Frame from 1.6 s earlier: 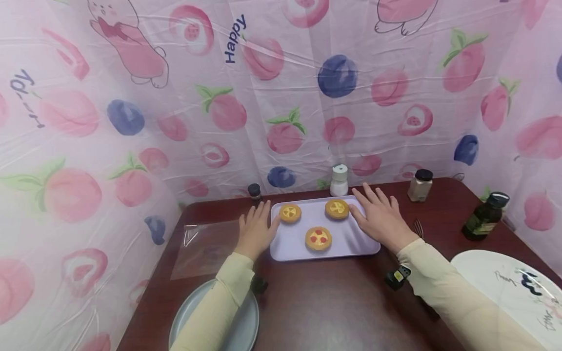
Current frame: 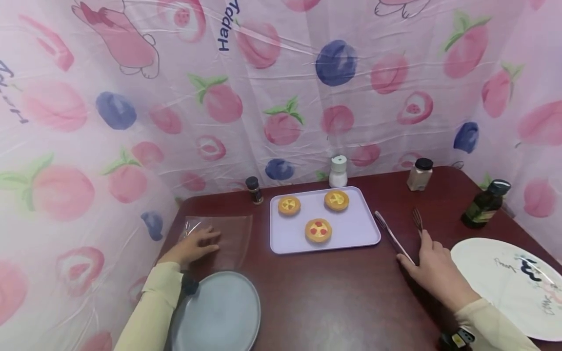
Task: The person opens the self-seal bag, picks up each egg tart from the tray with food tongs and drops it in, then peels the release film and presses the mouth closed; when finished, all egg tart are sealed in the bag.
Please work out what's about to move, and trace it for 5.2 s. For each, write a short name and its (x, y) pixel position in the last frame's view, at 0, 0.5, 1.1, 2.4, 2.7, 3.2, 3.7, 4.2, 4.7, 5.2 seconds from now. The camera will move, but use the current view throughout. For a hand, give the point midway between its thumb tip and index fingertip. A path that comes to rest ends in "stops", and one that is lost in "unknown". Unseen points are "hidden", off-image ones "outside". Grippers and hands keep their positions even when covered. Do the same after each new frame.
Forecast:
clear self-seal plastic bag: (216, 243) (218, 236) (219, 240) (231, 226) (230, 226) (230, 225) (231, 224) (229, 226) stops
metal food tongs: (412, 249) (402, 240) (400, 237) (307, 197) (295, 194) (290, 197) (280, 204) (269, 213) (263, 217) (252, 219)
egg tart with yellow fruit pieces: (289, 206) (289, 206) (289, 206) (289, 206) (289, 206) (289, 206) (269, 210) (254, 221) (243, 225) (233, 228)
left hand: (225, 238) (226, 236) (221, 234) (225, 227) (225, 226) (226, 226) (227, 224) (227, 225) stops
right hand: (418, 243) (422, 244) (420, 247) (361, 212) (338, 209) (327, 213) (315, 218) (297, 225) (284, 228) (273, 229)

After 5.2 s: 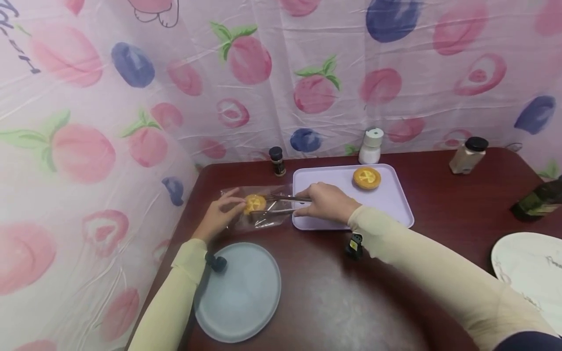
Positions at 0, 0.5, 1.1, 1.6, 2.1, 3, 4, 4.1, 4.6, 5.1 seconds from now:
metal food tongs: (288, 205) (283, 204) (283, 204) (281, 207) (281, 209) (360, 200) (404, 192) (405, 193) (386, 193) (324, 199)
egg tart with yellow fruit pieces: (255, 204) (248, 199) (250, 199) (249, 202) (247, 205) (243, 213) stops
egg tart with yellow fruit slices: (367, 178) (367, 178) (367, 178) (367, 178) (367, 178) (367, 178) (364, 178) (364, 178) (342, 178) (286, 196)
right hand: (298, 208) (294, 207) (291, 207) (287, 210) (285, 212) (369, 203) (415, 198) (415, 199) (394, 198) (336, 204)

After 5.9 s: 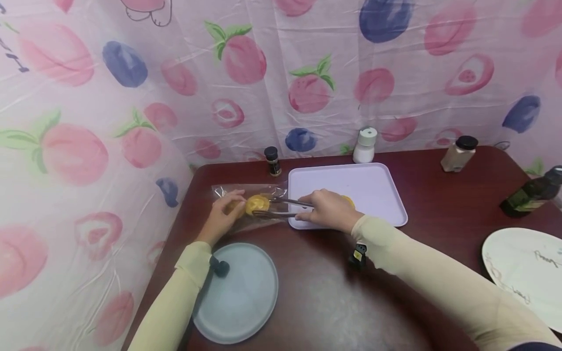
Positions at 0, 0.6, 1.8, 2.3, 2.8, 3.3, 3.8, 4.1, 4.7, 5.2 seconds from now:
metal food tongs: (292, 209) (296, 214) (400, 217) (384, 211) (334, 219) (313, 212) (304, 211) (304, 212) (302, 212) (328, 211)
egg tart with yellow fruit slices: (257, 206) (257, 216) (259, 220) stops
egg tart with red fruit pieces: (349, 203) (349, 203) (349, 203) (337, 206) (287, 215) (273, 199) (268, 196) (269, 196) (264, 202) (264, 201)
left hand: (250, 203) (248, 205) (248, 206) (247, 207) (247, 208) (248, 206) (254, 200) (265, 196) (264, 194) (259, 188)
right hand: (302, 212) (306, 215) (408, 217) (392, 213) (339, 219) (315, 216) (307, 216) (308, 215) (309, 216) (331, 213)

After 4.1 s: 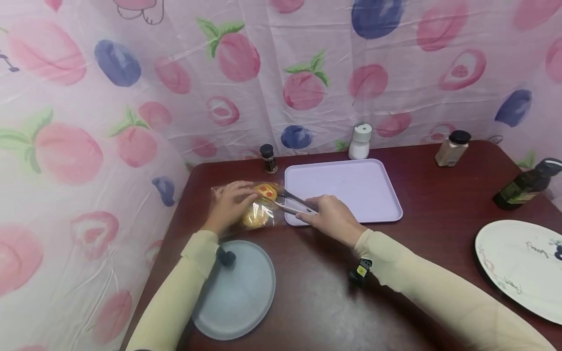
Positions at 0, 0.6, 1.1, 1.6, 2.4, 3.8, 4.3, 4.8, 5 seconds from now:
clear self-seal plastic bag: (251, 205) (251, 207) (252, 204) (254, 204) (252, 206) (285, 218) (311, 212) (333, 213) (333, 211)
metal food tongs: (299, 207) (296, 207) (323, 205) (373, 208) (379, 207) stops
egg tart with yellow fruit pieces: hidden hidden hidden hidden hidden (287, 238) (325, 227) (337, 235) hidden
egg tart with yellow fruit slices: (255, 216) (255, 216) (255, 216) (255, 216) (253, 216) (284, 229) (314, 212) (333, 220) (334, 220)
egg tart with red fruit pieces: (265, 193) (260, 199) (260, 199) (260, 199) (259, 198) (285, 205) (299, 219) (315, 226) (314, 223)
left hand: (262, 194) (260, 191) (255, 185) (255, 185) (255, 186) (265, 177) (291, 195) (311, 195) (316, 195)
right hand: (304, 211) (305, 212) (327, 209) (382, 209) (270, 220) (286, 192) (344, 199) (377, 209) (365, 204)

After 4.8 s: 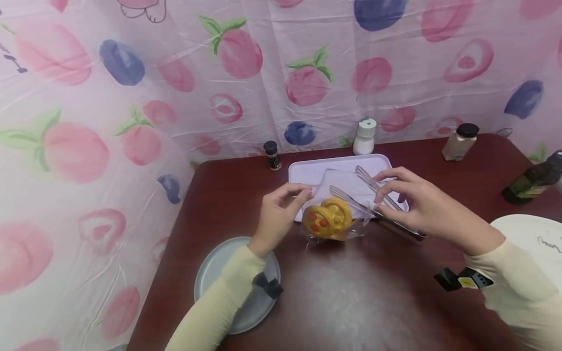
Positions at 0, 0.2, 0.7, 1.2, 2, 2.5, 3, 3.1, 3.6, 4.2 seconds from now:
clear self-seal plastic bag: (336, 209) (336, 206) (327, 221) (323, 223) (324, 214) (325, 213) (324, 214) (325, 214) (332, 218) (333, 216)
egg tart with yellow fruit pieces: (341, 230) hidden hidden hidden hidden hidden hidden hidden (335, 241) (341, 234)
egg tart with yellow fruit slices: (336, 214) (336, 215) hidden hidden (323, 223) (323, 219) (324, 221) (325, 221) (334, 220) (337, 216)
egg tart with red fruit pieces: (318, 221) (317, 218) (317, 228) (314, 227) (302, 223) (303, 223) (304, 223) (305, 223) (313, 226) (316, 224)
thin release film strip: hidden hidden hidden hidden (351, 175) (458, 198) (445, 193) (445, 193) hidden hidden
left hand: (314, 190) (319, 190) (319, 192) (315, 194) (299, 191) (300, 190) (302, 192) (301, 192) (295, 196) (295, 207)
right hand: (381, 204) (369, 198) (322, 192) (315, 190) (392, 162) (502, 176) (374, 233) (367, 234) (374, 195) (376, 198)

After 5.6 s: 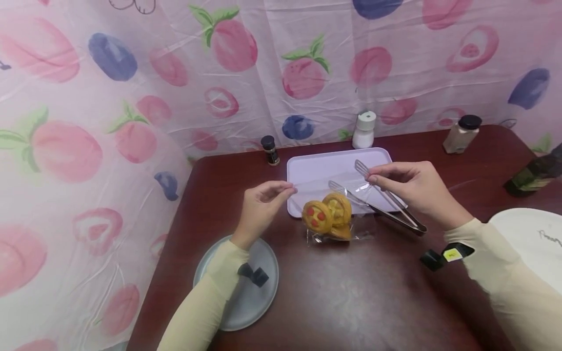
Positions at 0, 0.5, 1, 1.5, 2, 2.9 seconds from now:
egg tart with yellow fruit pieces: (341, 231) (343, 232) (346, 233) (348, 226) (351, 221) hidden
egg tart with yellow fruit slices: (337, 209) (341, 210) (341, 211) (345, 205) (347, 200) hidden
egg tart with red fruit pieces: (317, 216) (320, 218) (322, 220) (324, 212) (328, 208) hidden
right hand: (375, 178) (382, 179) (384, 176) (383, 174) (389, 171) unknown

